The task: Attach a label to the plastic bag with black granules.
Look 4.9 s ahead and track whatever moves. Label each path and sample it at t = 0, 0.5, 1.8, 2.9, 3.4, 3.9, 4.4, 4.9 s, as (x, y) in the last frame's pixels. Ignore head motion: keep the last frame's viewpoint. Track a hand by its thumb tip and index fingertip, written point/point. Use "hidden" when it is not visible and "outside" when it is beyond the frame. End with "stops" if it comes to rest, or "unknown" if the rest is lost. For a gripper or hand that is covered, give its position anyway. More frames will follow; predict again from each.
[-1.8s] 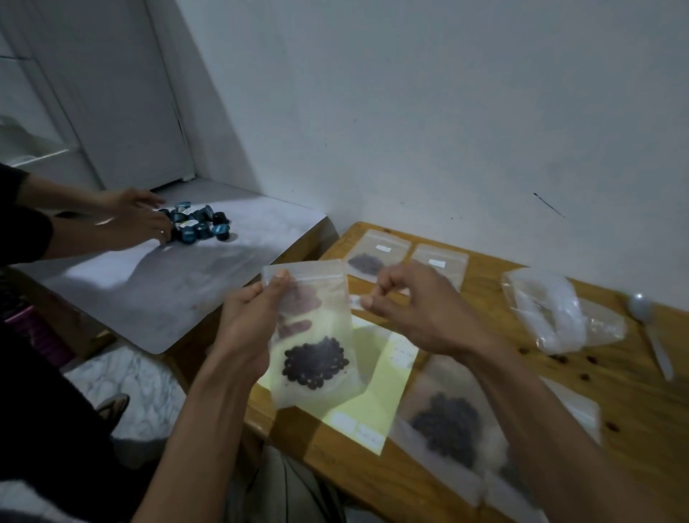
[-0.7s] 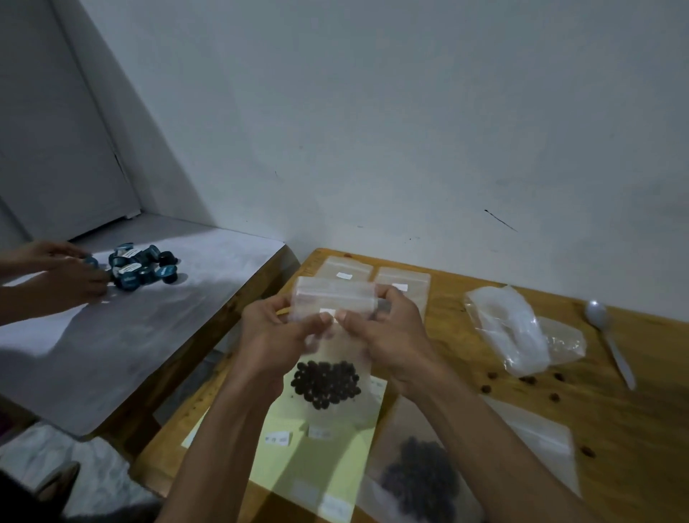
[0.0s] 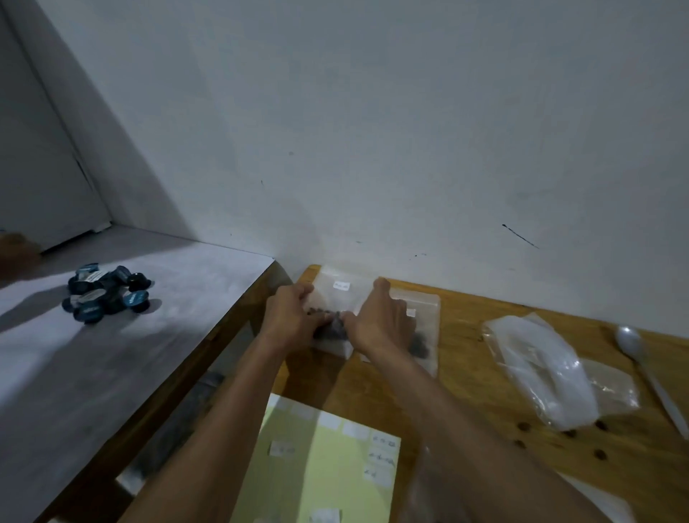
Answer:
zip pouch with black granules: (601, 504) (601, 504) outside (175, 455) (180, 452) (291, 453) (322, 441) (344, 397)
small white label: (282, 449) (282, 449) (282, 449) (282, 442) (281, 432) (283, 391) (315, 378) (344, 353)
left hand: (331, 312)/(309, 283) (340, 312)/(322, 298) (576, 466)/(566, 460) (88, 390)/(122, 391) (100, 391)/(143, 395) (246, 366)/(281, 389) (321, 391)/(315, 361) (347, 363)/(325, 337)
right hand: (342, 311)/(374, 288) (370, 321)/(382, 308) (662, 521)/(643, 484) (284, 441)/(320, 446) (288, 424)/(302, 454) (290, 388)/(300, 403) (321, 368)/(333, 365) (357, 374)/(382, 326)

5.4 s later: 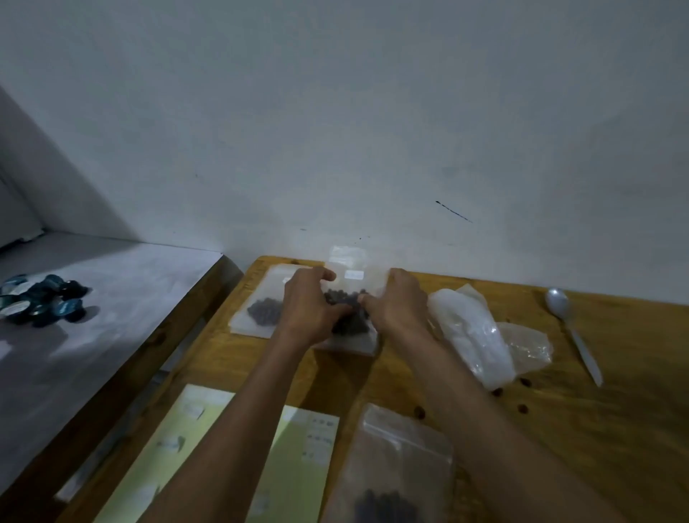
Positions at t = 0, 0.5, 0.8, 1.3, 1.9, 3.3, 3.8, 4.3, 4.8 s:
zip pouch with black granules: (393, 485) (393, 485) (393, 485) (382, 501) (369, 436) (104, 470) (255, 449) (327, 449) (323, 454)
small white label: (203, 521) (203, 521) (203, 521) (203, 521) hidden (202, 501) (281, 400) (317, 396) (312, 391)
left hand: (354, 303)/(334, 272) (347, 309)/(332, 288) (365, 388)/(344, 355) (393, 429)/(393, 403) (339, 401)/(332, 410) (13, 430)/(45, 427) (214, 389)/(234, 404) (303, 390)/(321, 395) (297, 394)/(310, 381)
right hand: (359, 292)/(379, 279) (365, 298)/(375, 293) (397, 380)/(401, 364) (429, 449)/(431, 441) (403, 383)/(406, 391) (187, 504)/(207, 519) (275, 436)/(306, 409) (309, 420)/(336, 400) (303, 414)/(333, 381)

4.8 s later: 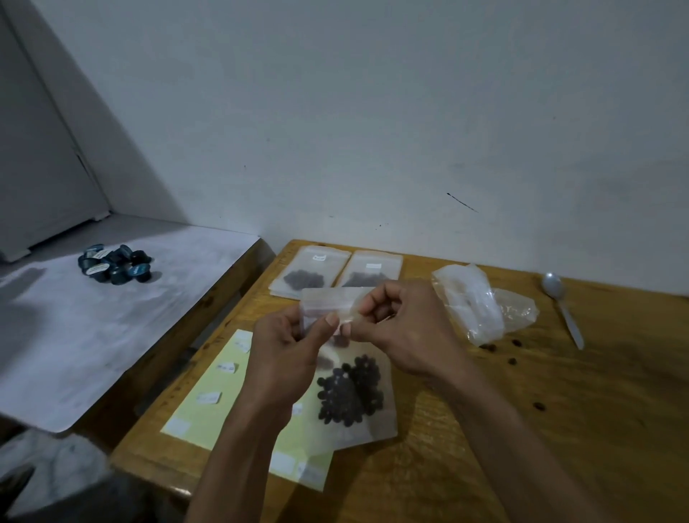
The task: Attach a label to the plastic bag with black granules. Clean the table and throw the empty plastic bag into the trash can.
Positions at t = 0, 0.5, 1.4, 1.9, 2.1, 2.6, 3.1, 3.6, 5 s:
zip pouch with black granules: (349, 370) (332, 341) (343, 277) stops
small white label: (342, 325) (336, 304) (345, 255) stops
left hand: (335, 315)/(343, 308) (329, 294)/(319, 274) (333, 270)/(322, 256) (352, 275)/(344, 263) (386, 300)/(377, 284) (432, 336)/(436, 321) (423, 339)/(430, 332) (422, 339)/(430, 341) (425, 342)/(431, 343)
right hand: (339, 328)/(361, 308) (338, 316)/(356, 277) (350, 271)/(361, 268) (368, 288)/(371, 280) (432, 321)/(431, 324) (520, 325)/(505, 310) (528, 334)/(512, 331) (534, 330)/(522, 322) (481, 338)/(482, 340)

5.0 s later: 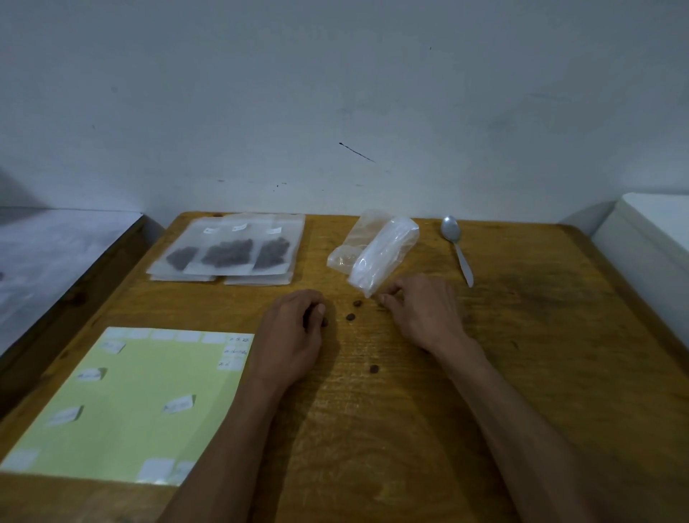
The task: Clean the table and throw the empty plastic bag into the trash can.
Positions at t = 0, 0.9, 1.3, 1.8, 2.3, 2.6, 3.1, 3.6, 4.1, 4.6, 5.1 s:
loose black granule: (357, 303) (357, 303) (360, 282) hidden hidden hidden hidden hidden hidden hidden hidden
loose black granule: (351, 317) (351, 317) (351, 317) (348, 321) (341, 300) hidden hidden hidden hidden hidden hidden
loose black granule: (410, 309) (410, 309) (410, 309) (410, 309) (410, 309) (410, 309) (410, 309) (407, 313) (463, 312) hidden hidden
left hand: (322, 305)/(329, 305) (318, 304)/(328, 310) (318, 305)/(327, 314) (305, 308)/(319, 297) (305, 313)/(319, 302) (305, 316)/(319, 306) (338, 307)/(340, 295) (361, 306)/(360, 289) stops
right hand: (378, 292)/(380, 293) (360, 279)/(362, 290) (359, 275)/(359, 285) (341, 315)/(344, 311) (339, 291)/(341, 308) (323, 315)/(314, 307) (434, 284)/(423, 291) (405, 306)/(406, 298) (448, 293)/(443, 305) (420, 335)/(424, 340) (374, 358)/(375, 354)

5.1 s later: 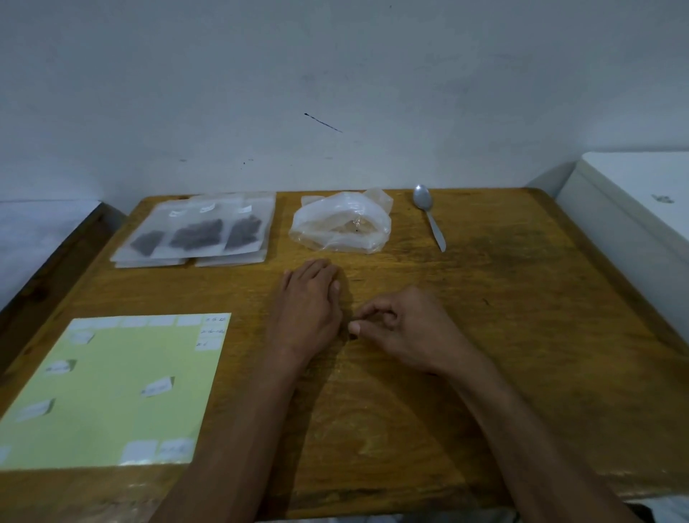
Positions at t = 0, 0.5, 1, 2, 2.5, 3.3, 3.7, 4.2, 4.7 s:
crumpled empty plastic bag: (342, 222) (342, 222) (342, 222) (342, 222) (342, 222) (342, 222) (353, 225) (682, 314) outside
loose black granule: (352, 334) (361, 324) hidden hidden hidden hidden hidden hidden hidden
left hand: (334, 278)/(335, 260) (335, 283)/(335, 265) (638, 383)/(624, 359) outside outside (332, 255)/(309, 222) (316, 226)/(314, 212) outside/(685, 271) outside
right hand: (351, 324)/(353, 321) (355, 318)/(356, 316) outside outside outside (390, 242)/(406, 215) (395, 224)/(400, 210) outside outside

